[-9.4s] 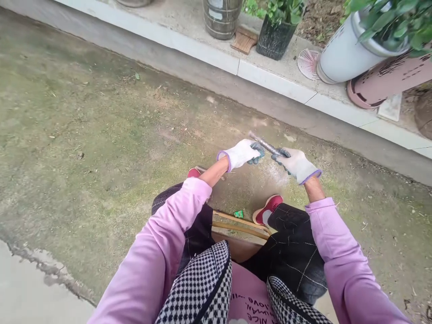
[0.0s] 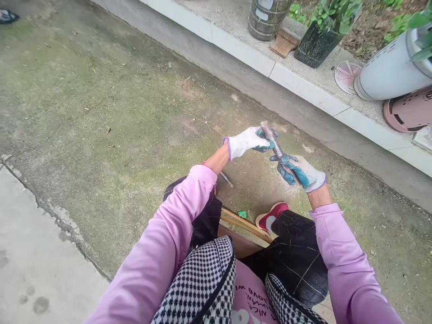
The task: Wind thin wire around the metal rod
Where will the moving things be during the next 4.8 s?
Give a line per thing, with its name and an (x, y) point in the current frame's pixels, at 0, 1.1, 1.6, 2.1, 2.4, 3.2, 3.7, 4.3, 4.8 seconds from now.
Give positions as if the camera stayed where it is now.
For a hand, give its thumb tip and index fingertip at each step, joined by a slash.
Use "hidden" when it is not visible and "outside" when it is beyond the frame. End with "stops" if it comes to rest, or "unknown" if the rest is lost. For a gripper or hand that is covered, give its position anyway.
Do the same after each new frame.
metal rod wrapped with thin wire: (275, 146) (282, 140) (278, 143) (285, 146) (258, 187) (271, 169) (268, 169) (266, 169) (271, 155)
left hand: (268, 149)/(272, 141) (278, 136)/(278, 130) (277, 136)/(271, 136) (275, 149)/(275, 148) unknown
right hand: (277, 160)/(270, 161) (285, 158)/(274, 159) (274, 155)/(277, 154) (288, 164)/(275, 166) (267, 194)/(273, 192) (282, 183)/(277, 182) unknown

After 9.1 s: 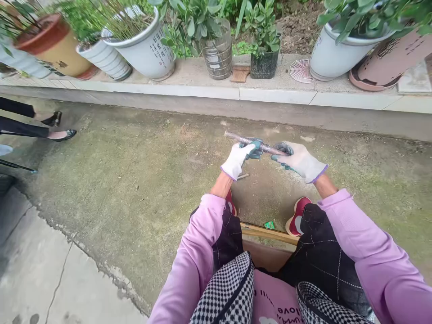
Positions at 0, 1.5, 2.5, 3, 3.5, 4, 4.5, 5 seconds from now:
metal rod wrapped with thin wire: (260, 147) (258, 138) (258, 140) (257, 180) (275, 155) (266, 142) (261, 180) (271, 150)
left hand: (265, 141)/(261, 143) (269, 151)/(264, 147) (265, 153)/(265, 149) (260, 166)/(260, 167) (269, 167)/(271, 168) (269, 164)/(275, 163) (266, 169)/(268, 169) (268, 166)/(269, 165)
right hand: (269, 159)/(272, 155) (266, 157)/(265, 160) (264, 155)/(269, 155) (275, 184)/(276, 186) (283, 160)/(288, 164) (271, 152)/(280, 156) (276, 186)/(279, 185) (279, 158)/(284, 161)

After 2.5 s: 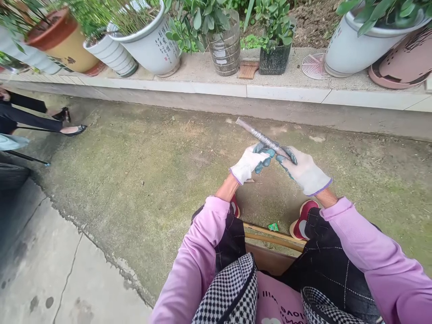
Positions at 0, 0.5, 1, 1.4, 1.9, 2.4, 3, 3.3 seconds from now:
metal rod wrapped with thin wire: (266, 141) (264, 183) (283, 157) (274, 143) (268, 184) (279, 152) (270, 182) hidden
left hand: (274, 155)/(274, 151) (268, 169)/(268, 170) (277, 170)/(278, 172) (277, 167)/(283, 165) (273, 172)/(276, 172) (275, 169)/(277, 167) (272, 166)/(273, 166) (271, 166)/(272, 168)
right hand: (272, 158)/(278, 157) (283, 189)/(284, 191) (291, 162)/(296, 167) (280, 154)/(289, 159) (285, 191)/(286, 189) (287, 160)/(293, 163) (288, 188)/(290, 187) unknown

